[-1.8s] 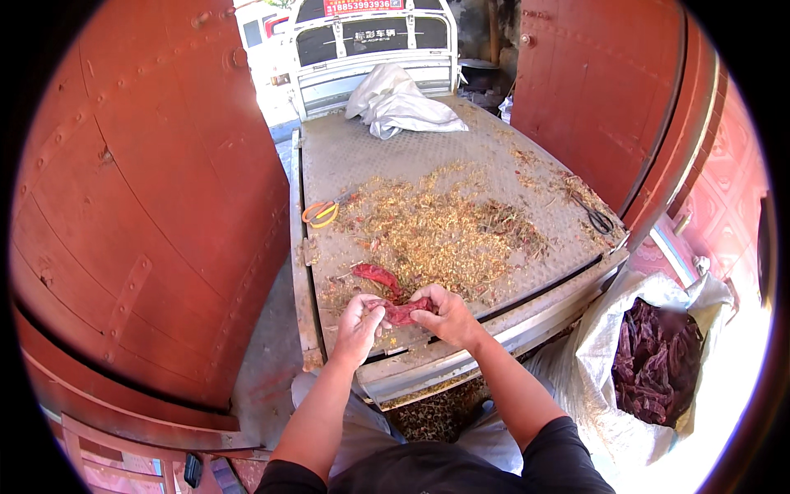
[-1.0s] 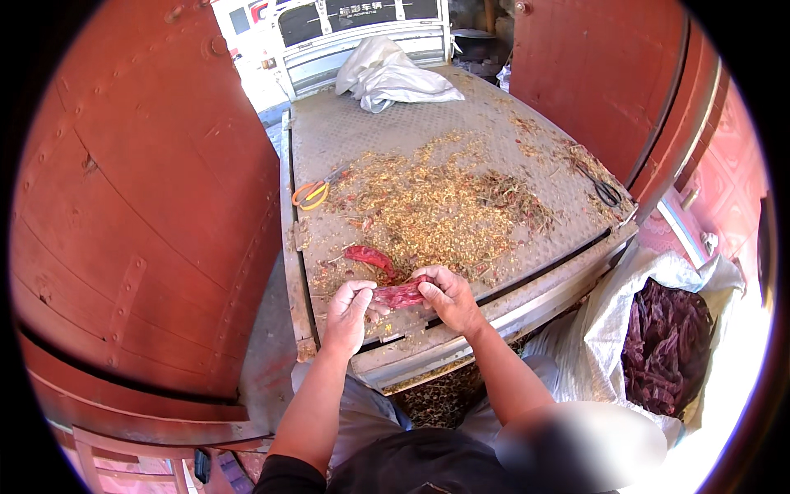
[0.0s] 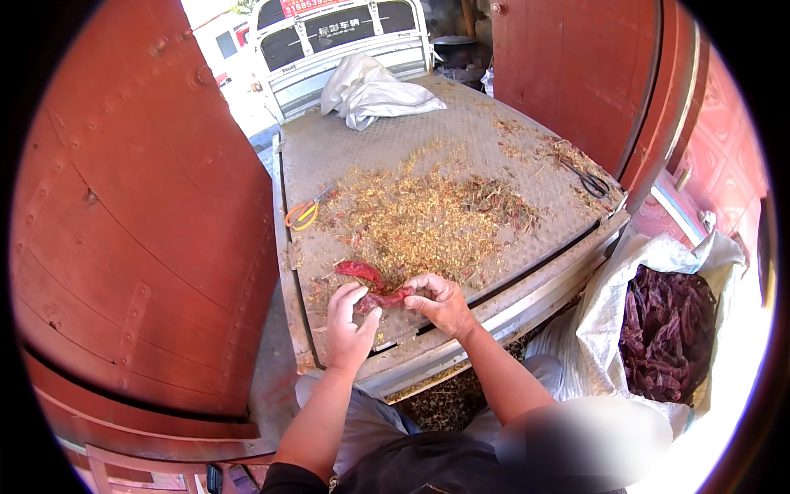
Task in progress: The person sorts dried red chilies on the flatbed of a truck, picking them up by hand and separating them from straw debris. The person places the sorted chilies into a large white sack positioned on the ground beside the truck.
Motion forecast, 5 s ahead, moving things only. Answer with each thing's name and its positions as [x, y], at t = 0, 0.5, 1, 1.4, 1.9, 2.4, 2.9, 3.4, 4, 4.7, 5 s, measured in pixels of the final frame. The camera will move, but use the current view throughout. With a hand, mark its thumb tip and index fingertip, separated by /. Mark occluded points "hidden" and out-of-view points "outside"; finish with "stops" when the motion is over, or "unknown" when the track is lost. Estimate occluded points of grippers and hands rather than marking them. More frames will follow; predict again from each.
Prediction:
curved red dried chili: [386, 299] [398, 298] [396, 300] [395, 298] [407, 298] [394, 303] [394, 302] [395, 304] [407, 288] [406, 283] [411, 277]
short red dried chili: [359, 270] [359, 270] [359, 270] [359, 270] [359, 270] [359, 270] [359, 270] [359, 270] [359, 270] [361, 271] [347, 253]
left hand: [374, 312]/[364, 293] [390, 306]/[389, 296] [386, 310]/[388, 301] [393, 309]/[391, 292] [399, 312]/[398, 297] [378, 306]/[380, 296] [367, 297]/[371, 294] [359, 296]/[368, 290] [358, 299]/[361, 289] [343, 286]/[343, 270] [333, 282]/[331, 272]
right hand: [405, 302]/[405, 293] [402, 309]/[399, 297] [400, 313]/[398, 303] [404, 311]/[402, 302] [421, 283]/[420, 281] [406, 291]/[410, 292] [406, 289]/[412, 290] [420, 293]/[422, 293] [428, 283]/[431, 287] [431, 279]/[431, 283] [432, 277]/[433, 281]

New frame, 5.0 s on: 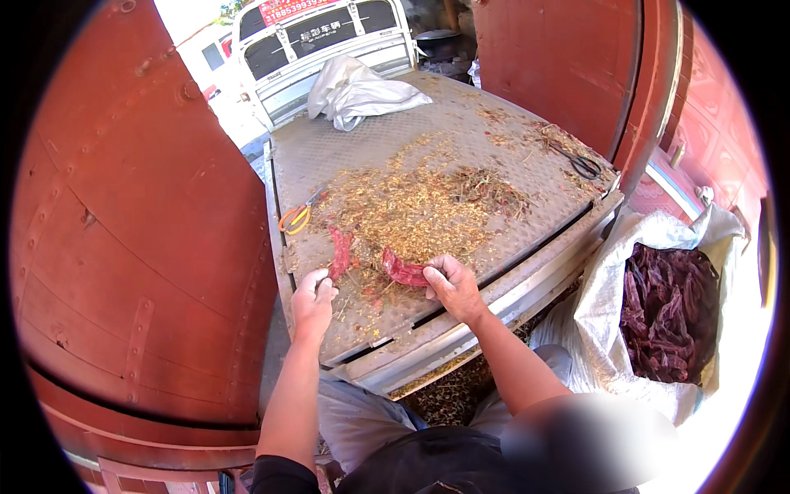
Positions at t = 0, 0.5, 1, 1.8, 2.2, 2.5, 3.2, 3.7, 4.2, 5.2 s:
curved red dried chili: [404, 272] [405, 274] [403, 276] [404, 275] [399, 267] [376, 268] [384, 271] stops
small orange chili scrap: hidden hidden hidden [359, 288] [369, 291] [374, 296] [382, 298] [382, 291] [456, 320] hidden
left hand: [328, 282]/[327, 273] [326, 279]/[323, 270] [348, 267]/[352, 255] [350, 290]/[350, 282] [362, 295]/[361, 290] [368, 298]/[368, 292] [376, 302]/[375, 289] [368, 296]/[371, 288] [354, 294]/[358, 287] [356, 300]/[359, 293]
right hand: [425, 271]/[426, 274] [424, 274]/[427, 276] [423, 275]/[425, 277] [422, 276]/[424, 276] [413, 273]/[417, 266] [390, 295]/[391, 279] [388, 296]/[389, 297] [390, 288]/[391, 289] [467, 317]/[468, 313] [630, 380]/[650, 340]

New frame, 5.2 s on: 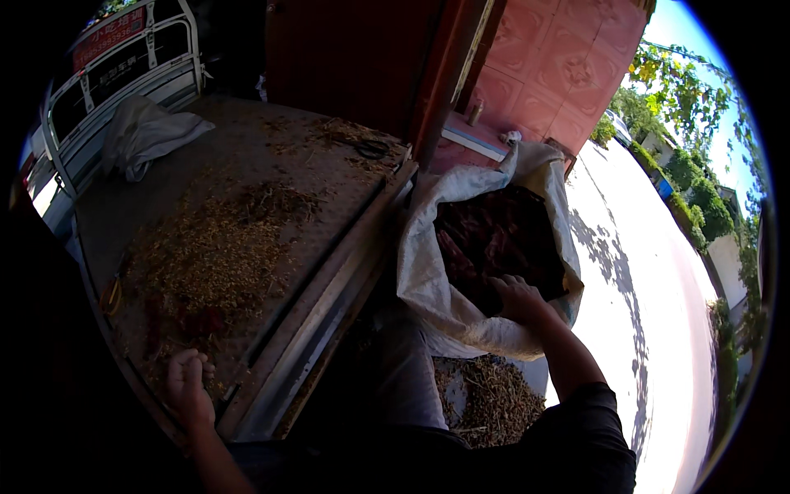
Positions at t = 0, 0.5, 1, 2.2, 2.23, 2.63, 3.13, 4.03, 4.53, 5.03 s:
handful of dried red chilies: hidden hidden hidden hidden hidden [506, 273] [416, 168] [191, 307] stops
left hand: [191, 361]/[191, 353] [194, 362]/[194, 354] [201, 357]/[201, 351] [201, 342]/[204, 338] [200, 343]/[203, 338] [202, 342]/[206, 337] [203, 350]/[206, 343] [207, 351]/[208, 346] [134, 345]/[124, 336] [133, 326]/[126, 317]
right hand: [490, 319]/[491, 278] [494, 318]/[487, 282] [488, 306]/[488, 270] [473, 293]/[478, 269] [472, 295]/[477, 270] [498, 284]/[504, 265] [401, 189]/[402, 164] [244, 319]/[239, 287] [232, 313]/[230, 292] [236, 309]/[231, 298]

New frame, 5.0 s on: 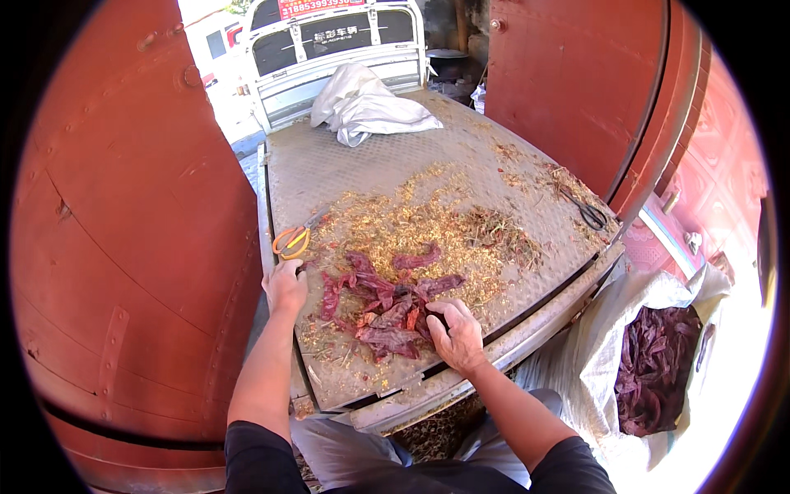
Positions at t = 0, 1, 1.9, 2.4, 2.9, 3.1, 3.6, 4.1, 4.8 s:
dull purplish-red dried chili: [302, 267] [390, 331] [375, 334] [390, 346] [389, 353] [390, 349] [395, 351] stops
left hand: [301, 275]/[297, 263] [363, 336]/[359, 325] [353, 336]/[355, 330] [355, 343]/[354, 332] [362, 345]/[359, 335] [376, 353]/[368, 329] [378, 351]/[375, 337] [371, 345]/[372, 349] [374, 346]/[374, 340]
right hand: [432, 320]/[432, 308] [423, 315]/[423, 310] [424, 314]/[428, 298] [397, 341]/[402, 333] [409, 347]/[415, 349] [413, 340]/[416, 342] [406, 355]/[407, 336] [410, 352]/[410, 351] [413, 347]/[420, 356]

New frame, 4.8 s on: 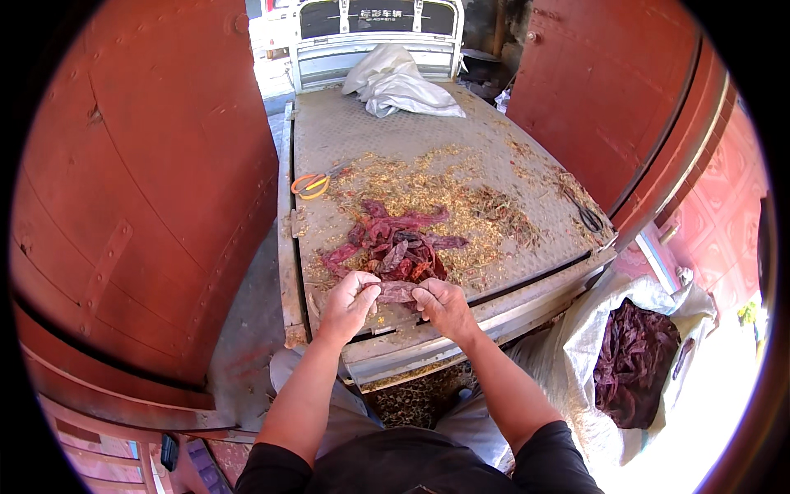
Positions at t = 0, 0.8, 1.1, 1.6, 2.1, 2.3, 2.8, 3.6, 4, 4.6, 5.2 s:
dull purplish-red dried chili: [396, 291] [392, 300] [391, 298] [393, 293] [398, 298] [394, 303] [392, 301] [390, 300] [393, 300] [398, 296] [574, 266]
left hand: [375, 289]/[375, 284] [375, 297]/[374, 292] [374, 297]/[373, 291] [371, 295]/[370, 282] [386, 304]/[386, 291] [380, 303]/[381, 296] [377, 303]/[378, 302] [382, 304]/[379, 294] [380, 306]/[379, 293] [379, 302]/[378, 295] [350, 278]/[353, 273]
right hand: [413, 294]/[417, 306] [409, 301]/[404, 303] [408, 302]/[402, 300] [415, 298]/[412, 298] [409, 304]/[406, 301] [408, 306]/[401, 300] [404, 303]/[398, 296] [404, 306]/[403, 298] [410, 303]/[410, 305] [418, 300]/[418, 303] [590, 297]/[581, 290]

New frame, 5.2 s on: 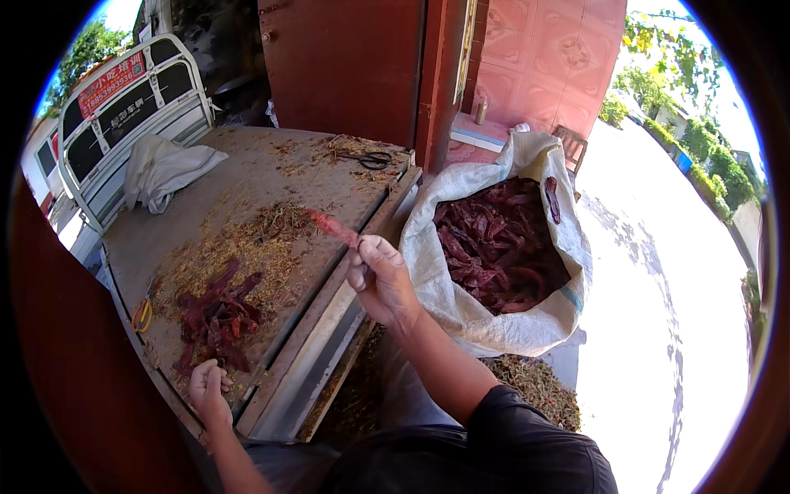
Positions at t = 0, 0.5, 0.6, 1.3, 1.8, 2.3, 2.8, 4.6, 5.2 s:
long red dried chili: hidden hidden hidden hidden [240, 303] [240, 304] [240, 348] [236, 356] [236, 333]
left hand: [212, 368]/[212, 362] [210, 369]/[211, 362] [210, 369]/[211, 363] [224, 366]/[221, 356] [228, 363]/[228, 359] [229, 362]/[228, 357] [224, 365]/[219, 357] [205, 370]/[213, 365] [223, 371]/[225, 366]
right hand: [374, 241]/[362, 240] [302, 306]/[298, 318] [294, 314]/[293, 326] [288, 329]/[290, 323] [262, 333]/[257, 313] [263, 304]/[262, 299] [250, 339]/[245, 330] [252, 342]/[251, 341] [237, 343]/[237, 337]

